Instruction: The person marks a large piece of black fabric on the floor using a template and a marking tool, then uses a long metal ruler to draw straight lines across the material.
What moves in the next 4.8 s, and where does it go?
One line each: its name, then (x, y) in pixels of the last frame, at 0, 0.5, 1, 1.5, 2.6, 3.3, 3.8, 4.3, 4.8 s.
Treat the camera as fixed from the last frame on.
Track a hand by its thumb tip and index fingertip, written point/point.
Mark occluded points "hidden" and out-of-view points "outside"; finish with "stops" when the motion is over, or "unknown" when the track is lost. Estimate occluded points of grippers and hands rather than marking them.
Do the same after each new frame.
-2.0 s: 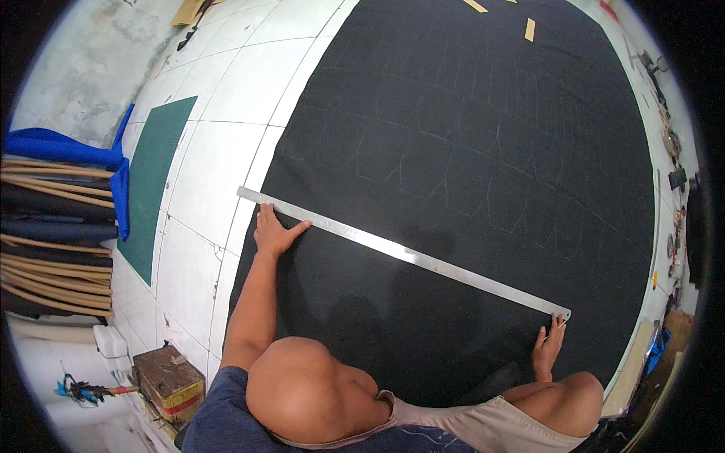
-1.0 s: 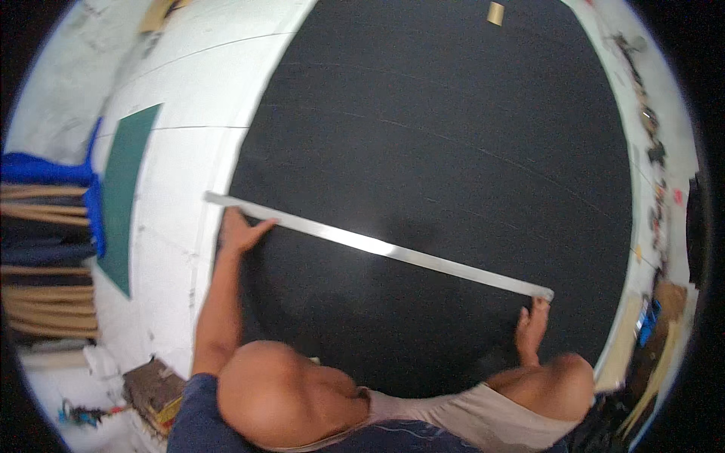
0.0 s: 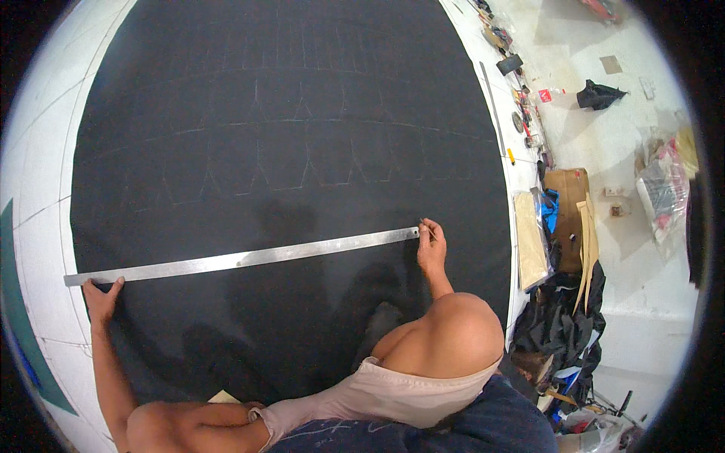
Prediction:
long metal ruler: (246, 259) (246, 263) (234, 263) (173, 267) (187, 265) (338, 252) (407, 234) (410, 236) (399, 241)
yellow marking pencil: (428, 229) (434, 231) (365, 242) (171, 261) (354, 241) (459, 253) (469, 227) (475, 228) (477, 232)
left hand: (119, 280)/(90, 278) (118, 282)/(90, 278) (124, 281)/(93, 280) (135, 279)/(96, 280) (132, 279)/(94, 279) (210, 299)/(173, 265) (303, 284)/(294, 254) (282, 267)/(268, 254) (270, 270)/(248, 264)
right hand: (425, 226)/(424, 221) (425, 226)/(425, 227) (355, 243)/(353, 238) (173, 266)/(172, 263) (357, 244)/(346, 238) (447, 253)/(451, 244) (463, 227)/(470, 220) (470, 224)/(475, 219) (471, 228)/(476, 222)

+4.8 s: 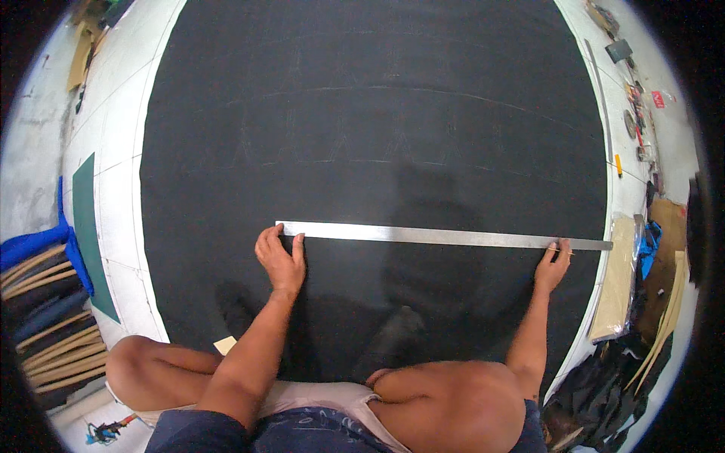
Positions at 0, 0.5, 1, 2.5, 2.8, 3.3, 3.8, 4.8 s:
long metal ruler: (451, 237) (447, 237) (450, 237) (458, 233) (465, 235) (478, 238) (494, 241) (479, 235)
yellow marking pencil: (560, 250) (560, 251) (562, 253) (558, 249) (485, 240) (487, 239) (592, 249) (499, 251)
left hand: (298, 236)/(277, 226) (299, 236)/(277, 226) (297, 234)/(277, 225) (300, 236)/(282, 222) (438, 285)/(441, 246) (449, 286)/(452, 242) (443, 292)/(446, 245) (426, 278)/(426, 236)
right hand: (553, 243)/(561, 237) (556, 244)/(564, 239) (555, 245)/(564, 241) (554, 245)/(554, 236) (478, 235)/(476, 229) (485, 235)/(484, 232) (598, 241)/(595, 244) (491, 243)/(500, 230)

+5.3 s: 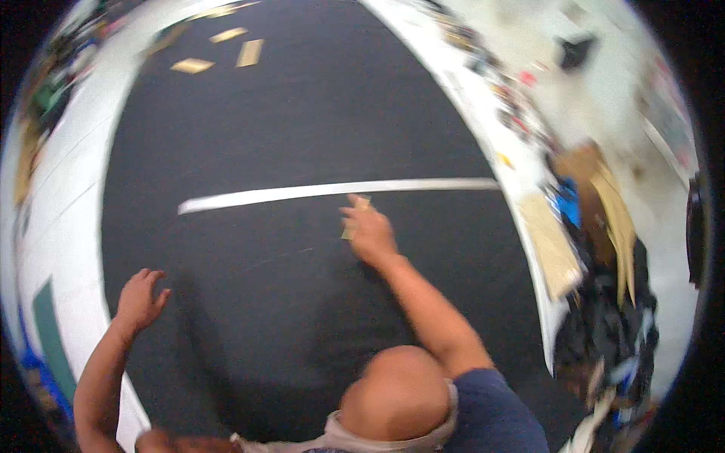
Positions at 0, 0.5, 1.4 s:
long metal ruler: (349, 188) (330, 213) (326, 213)
yellow marking pencil: (355, 220) (388, 239) (374, 258)
wide cream cardboard template: (228, 420) (228, 420) (129, 371)
left hand: (169, 298)/(163, 280) outside (168, 365)/(160, 356)
right hand: (347, 225)/(346, 215) (394, 239)/(375, 230) (372, 266)/(366, 255)

